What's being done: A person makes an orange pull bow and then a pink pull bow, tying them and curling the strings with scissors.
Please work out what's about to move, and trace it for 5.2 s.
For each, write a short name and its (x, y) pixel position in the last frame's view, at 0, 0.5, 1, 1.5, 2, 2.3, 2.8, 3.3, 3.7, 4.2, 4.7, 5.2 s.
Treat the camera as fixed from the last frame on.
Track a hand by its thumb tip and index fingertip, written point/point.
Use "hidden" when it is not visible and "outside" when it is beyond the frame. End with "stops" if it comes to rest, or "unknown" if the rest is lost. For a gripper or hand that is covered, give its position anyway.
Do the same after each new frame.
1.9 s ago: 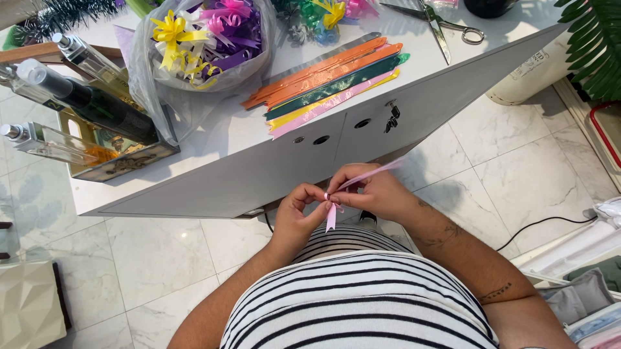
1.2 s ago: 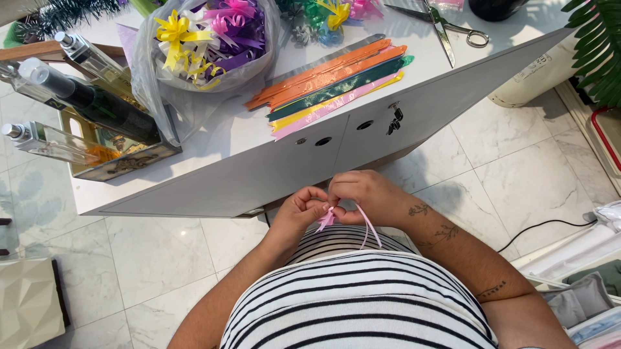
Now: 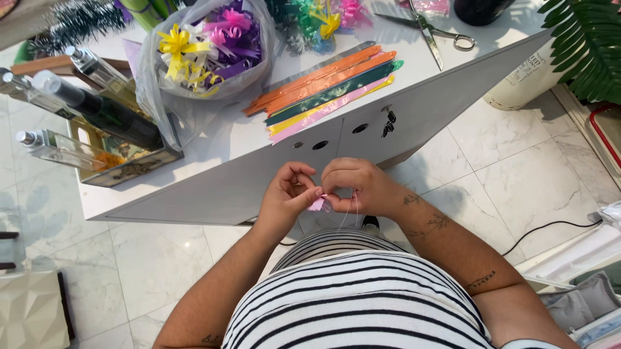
pink pull bow: (319, 202) (323, 204) (326, 209) (317, 192) (315, 206) (311, 206) (316, 204) (329, 209) (332, 197) (329, 198) (341, 182) (341, 194)
left hand: (323, 191)/(313, 172) (326, 196)/(324, 187) (326, 201)/(326, 198) (312, 181)/(314, 181) (326, 195)/(323, 193) (327, 199)/(324, 196) (328, 195)/(326, 191) (333, 203)/(334, 187) (334, 190)/(338, 184) (338, 187)/(333, 182) (341, 192)/(340, 176) (336, 188)/(337, 179)
right hand: (323, 195)/(328, 197) (325, 193)/(324, 190) (332, 202)/(329, 199) (323, 218)/(329, 204) (326, 192)/(330, 194) (340, 200)/(354, 202) (340, 185)/(332, 155) (339, 201)/(345, 198) (340, 189)/(346, 191) (341, 189)/(353, 190) (341, 185)/(346, 191) (343, 177)/(344, 189)

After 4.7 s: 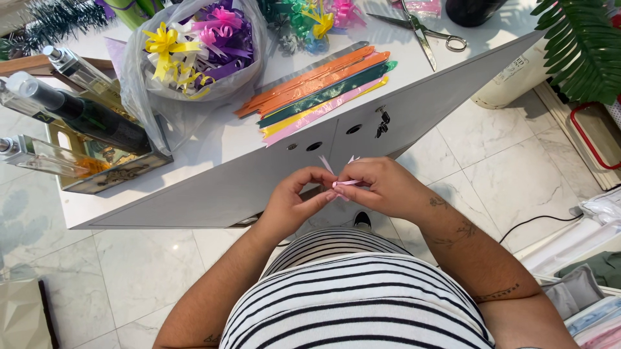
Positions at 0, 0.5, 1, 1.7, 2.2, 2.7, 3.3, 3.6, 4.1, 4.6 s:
pink pull bow: (339, 185) (339, 197) (346, 200) (342, 193) (342, 192) (341, 204) (356, 191) (366, 167) (400, 141) (403, 131)
left hand: (339, 195)/(337, 179) (334, 191)/(334, 182) (340, 198)/(337, 193) (333, 198)/(331, 196) (332, 199)/(330, 196) (346, 191)/(342, 188) (356, 179)/(353, 174) (342, 149)/(357, 151) (365, 132)/(381, 141) (364, 120)/(379, 136)
right hand: (338, 188)/(344, 194) (341, 180)/(342, 193) (344, 191)/(347, 201) (355, 180)/(350, 195) (356, 180)/(347, 196) (371, 159)/(371, 155) (355, 172)/(356, 171) (393, 159)/(387, 163) (440, 127)/(429, 141) (449, 131)/(439, 144)

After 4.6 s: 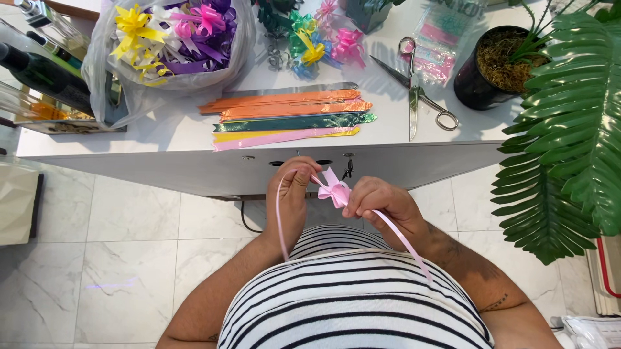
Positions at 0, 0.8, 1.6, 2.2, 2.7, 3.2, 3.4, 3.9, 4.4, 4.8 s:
pink pull bow: (334, 191) (301, 194) (274, 191) (275, 187) (272, 189) (270, 187) (268, 187) (270, 182) (271, 189) (247, 191)
left hand: (305, 163)/(318, 183) (264, 168)/(282, 186) (248, 176)/(262, 180) (276, 196)/(274, 182) (269, 186)/(266, 186) (268, 191)/(263, 183) (276, 203)/(270, 179) (270, 188)/(275, 172) (275, 207)/(278, 169) (252, 180)/(259, 177)
right hand: (368, 213)/(358, 219) (352, 200)/(338, 208) (285, 195)/(286, 190) (276, 181)/(277, 188) (279, 178)/(277, 186) (282, 183)/(282, 187) (275, 194)/(276, 188) (279, 208)/(286, 187) (283, 189)/(290, 178) (253, 201)/(249, 189)

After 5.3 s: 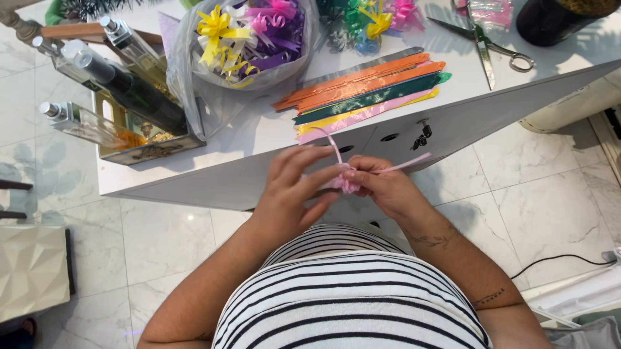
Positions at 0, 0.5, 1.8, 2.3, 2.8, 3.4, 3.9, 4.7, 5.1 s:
pink pull bow: (346, 180) (353, 136) (223, 82) (230, 76) stops
pink pull bow: (362, 116) (362, 116) (362, 116) (362, 116) (362, 116) (362, 116) (347, 111) (363, 94) (406, 92)
left hand: (338, 195)/(344, 168) (352, 146)/(339, 113) (211, 89)/(216, 90) (218, 83)/(222, 81) (230, 89)/(231, 82) (219, 81)/(226, 68) (272, 164)/(282, 157) (316, 122)/(317, 119) (394, 118)/(380, 120)
right hand: (345, 173)/(345, 182) (353, 145)/(343, 122) (232, 84)/(222, 87) (239, 102)/(239, 102) (255, 46)/(235, 37) (302, 47)/(282, 46) (379, 114)/(379, 109) (380, 116)/(377, 102) (410, 112)/(400, 98)

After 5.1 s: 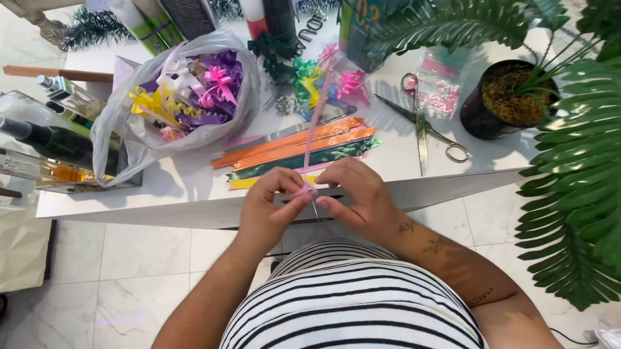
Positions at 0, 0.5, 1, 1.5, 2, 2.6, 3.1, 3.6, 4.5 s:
pink pull bow: (307, 184) (343, 189) (322, 206) (242, 242) (118, 300) (141, 294) (203, 279) (283, 264) (299, 278)
left hand: (314, 196)/(300, 195) (326, 194)/(334, 194) (331, 224)/(328, 223) (279, 238)/(280, 238) (202, 289)/(193, 279) (214, 275)/(213, 270) (254, 265)/(252, 259) (309, 254)/(305, 249) (309, 248)/(308, 246)
right hand: (317, 199)/(314, 182) (355, 195)/(345, 192) (330, 235)/(331, 212) (288, 238)/(283, 227) (192, 291)/(209, 268) (219, 271)/(214, 274) (255, 258)/(253, 263) (312, 246)/(312, 251) (381, 194)/(387, 196)

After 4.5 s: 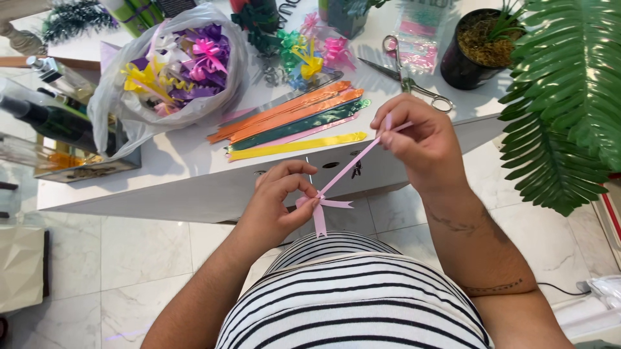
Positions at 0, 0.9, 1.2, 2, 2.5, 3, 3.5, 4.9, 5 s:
pink pull bow: (321, 200) (282, 196) (290, 197) (306, 181) (312, 182) (312, 188) (311, 197) (307, 169) (306, 168)
left hand: (318, 203)/(317, 202) (280, 191)/(278, 190) (291, 195)/(288, 196) (307, 183)/(304, 179) (314, 181)/(313, 180) (315, 183)/(313, 182) (311, 193)/(310, 193) (302, 170)/(300, 166) (302, 171)/(301, 166)
right hand: (382, 136)/(388, 139) (281, 191)/(276, 191) (292, 190)/(286, 187) (303, 177)/(304, 175) (313, 171)/(315, 170) (316, 166)/(313, 170) (321, 161)/(321, 165) (325, 160)/(314, 165) (325, 156)/(315, 162)

